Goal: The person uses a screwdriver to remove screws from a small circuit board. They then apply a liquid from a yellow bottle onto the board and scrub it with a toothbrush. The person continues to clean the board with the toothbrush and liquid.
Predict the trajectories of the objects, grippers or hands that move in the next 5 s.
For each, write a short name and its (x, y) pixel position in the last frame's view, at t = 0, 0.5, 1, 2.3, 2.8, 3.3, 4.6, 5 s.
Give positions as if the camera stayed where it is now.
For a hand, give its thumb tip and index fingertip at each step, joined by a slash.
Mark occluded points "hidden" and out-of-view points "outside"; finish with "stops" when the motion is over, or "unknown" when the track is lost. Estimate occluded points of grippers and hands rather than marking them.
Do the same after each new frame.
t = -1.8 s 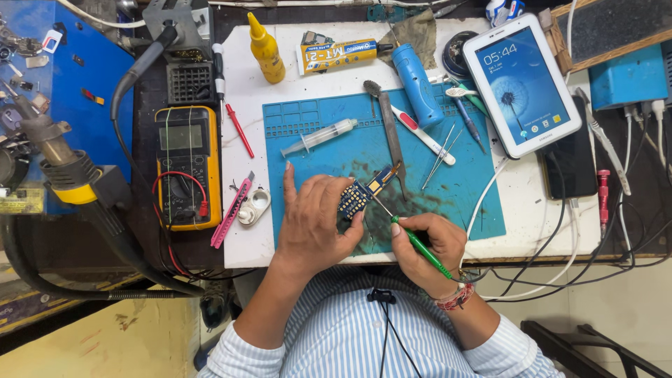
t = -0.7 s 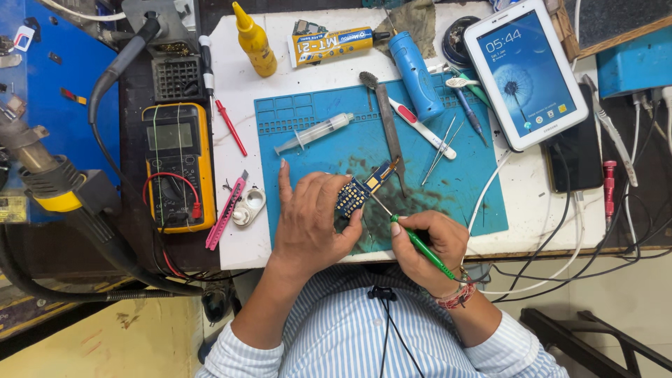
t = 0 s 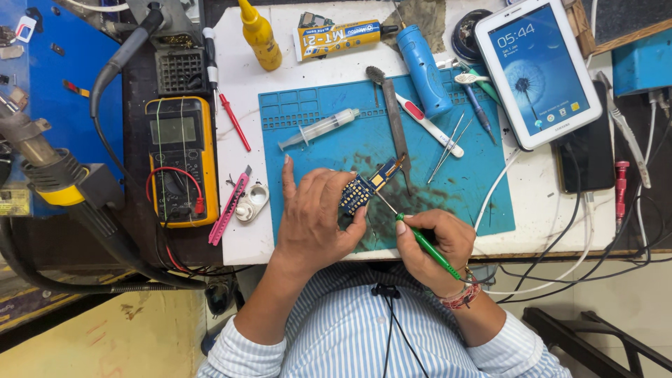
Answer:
green-handled screwdriver-like tool with cord: (422, 240) (421, 238) (472, 250) (433, 232) (423, 232) (422, 230) (411, 250) (411, 250)
left hand: (362, 210)/(350, 174) (362, 210)/(350, 174) (361, 209)/(351, 175) (349, 219)/(355, 181) (344, 204)/(340, 182) (353, 211)/(347, 187) (361, 218)/(353, 195) (362, 218)/(355, 193)
right hand: (402, 221)/(409, 221) (403, 221)/(410, 219) (447, 214)/(446, 198) (407, 227)/(412, 200) (395, 226)/(404, 200) (409, 229)/(416, 206) (395, 239)/(403, 233) (396, 239)/(405, 234)

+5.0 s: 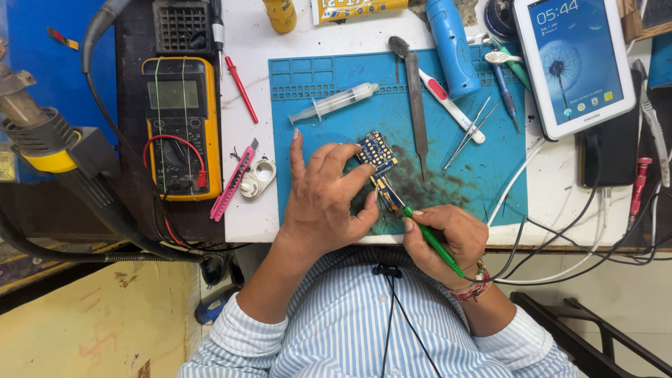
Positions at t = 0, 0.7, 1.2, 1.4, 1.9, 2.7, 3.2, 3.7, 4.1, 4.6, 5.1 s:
blue circuit board with gold pads: (379, 166) (379, 167) (379, 166) (379, 166) (381, 165) (381, 181) (384, 177) stops
green-handled screwdriver-like tool with cord: (424, 232) (426, 230) (427, 229) (427, 229) (585, 145) (466, 194) (451, 214) (555, 189) (620, 73) (634, 78) (643, 119)
left hand: (375, 196)/(369, 169) (374, 197)/(369, 170) (374, 197)/(369, 170) (374, 196)/(369, 171) (375, 197)/(369, 167) (370, 196)/(390, 143) (381, 192)/(369, 151) stops
right hand: (409, 219)/(420, 215) (411, 216)/(422, 213) (412, 216)/(422, 212) (414, 215)/(423, 213) (526, 146)/(589, 115) (459, 211)/(475, 160) (440, 208)/(447, 188) (505, 174)/(555, 146) (529, 111)/(655, 34) (539, 111)/outside (551, 137)/outside

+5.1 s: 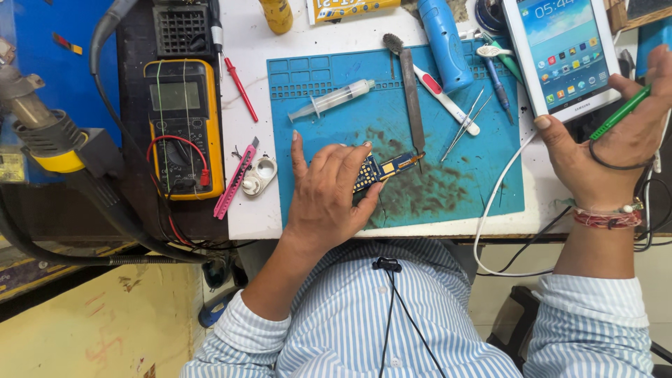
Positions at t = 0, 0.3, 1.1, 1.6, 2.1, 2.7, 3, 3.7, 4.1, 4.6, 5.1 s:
green-handled screwdriver-like tool with cord: (627, 109) (630, 115) (443, 209) (436, 217) (428, 231) stops
right hand: (541, 130)/(655, 76) (541, 126)/(659, 76) (431, 203)/(436, 181) (423, 209)/(432, 198) (414, 218)/(424, 213) (411, 217)/(418, 212) stops

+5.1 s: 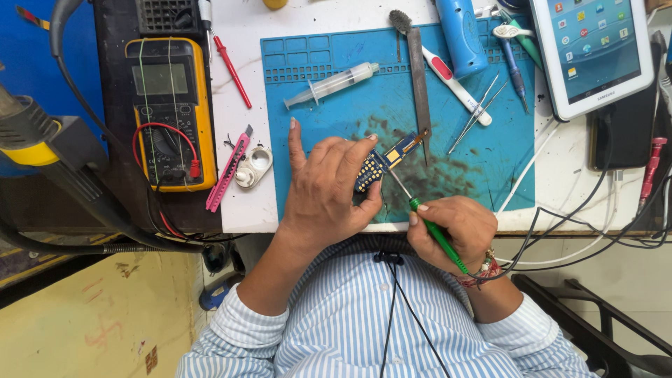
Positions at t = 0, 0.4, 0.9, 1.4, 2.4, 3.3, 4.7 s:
green-handled screwdriver-like tool with cord: (429, 225) (429, 225) (434, 226) (448, 260) (449, 253) (432, 221) (435, 226)
right hand: (415, 211)/(424, 209) (415, 210)/(422, 208) (420, 209)/(428, 206) (431, 242)/(440, 241) (434, 234)/(442, 233) (416, 207)/(426, 204) (418, 213)/(427, 208)

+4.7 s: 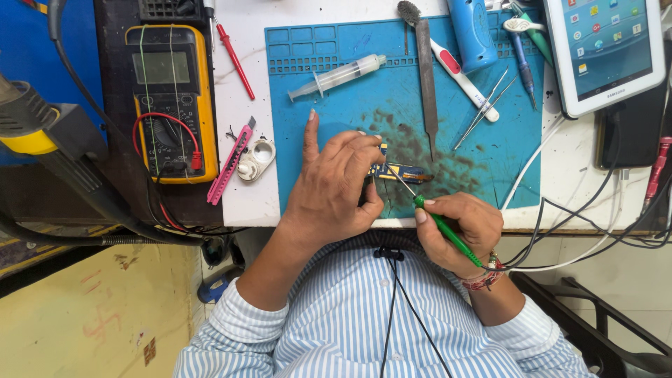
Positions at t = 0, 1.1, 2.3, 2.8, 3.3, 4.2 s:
blue circuit board with gold pads: (386, 169) (386, 169) (387, 165) (388, 163) (389, 159) (387, 155)
green-handled screwdriver-like tool with cord: (439, 223) (436, 217) outside hidden hidden hidden
white and red toothbrush: (453, 65) (453, 65) (453, 65) (453, 65) (453, 65) (475, 23)
metal tweezers: (484, 108) (484, 108) (484, 108) (484, 108) (484, 108) (464, 129)
left hand: (369, 187)/(376, 158) (367, 186)/(375, 159) (374, 185)/(379, 152) (375, 185)/(380, 152) (376, 182)/(382, 147) (381, 178)/(376, 140)
right hand: (421, 209)/(431, 205) (421, 206)/(430, 201) (651, 178)/(666, 186) unknown

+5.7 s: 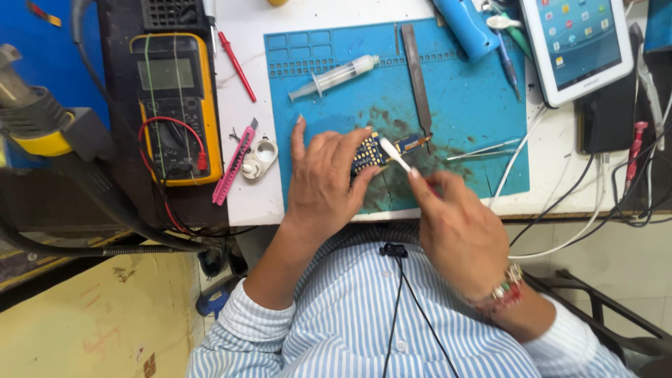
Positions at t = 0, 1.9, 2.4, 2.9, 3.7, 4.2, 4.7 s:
blue circuit board with gold pads: (380, 152) (357, 71) stops
white and red toothbrush: (414, 174) (448, 157) (450, 160) (452, 166) (463, 159) stops
small dark green circuit board: hidden hidden hidden (406, 7) (393, 148) (381, 144) (381, 144)
yellow squeeze bottle: (276, 2) (276, 2) (276, 2) (276, 2) hidden hidden (318, 21)
right hand: (429, 211)/(411, 172) (444, 157)/(447, 139) (444, 161)/(446, 143) (448, 164)/(449, 148) (449, 159)/(464, 143) stops

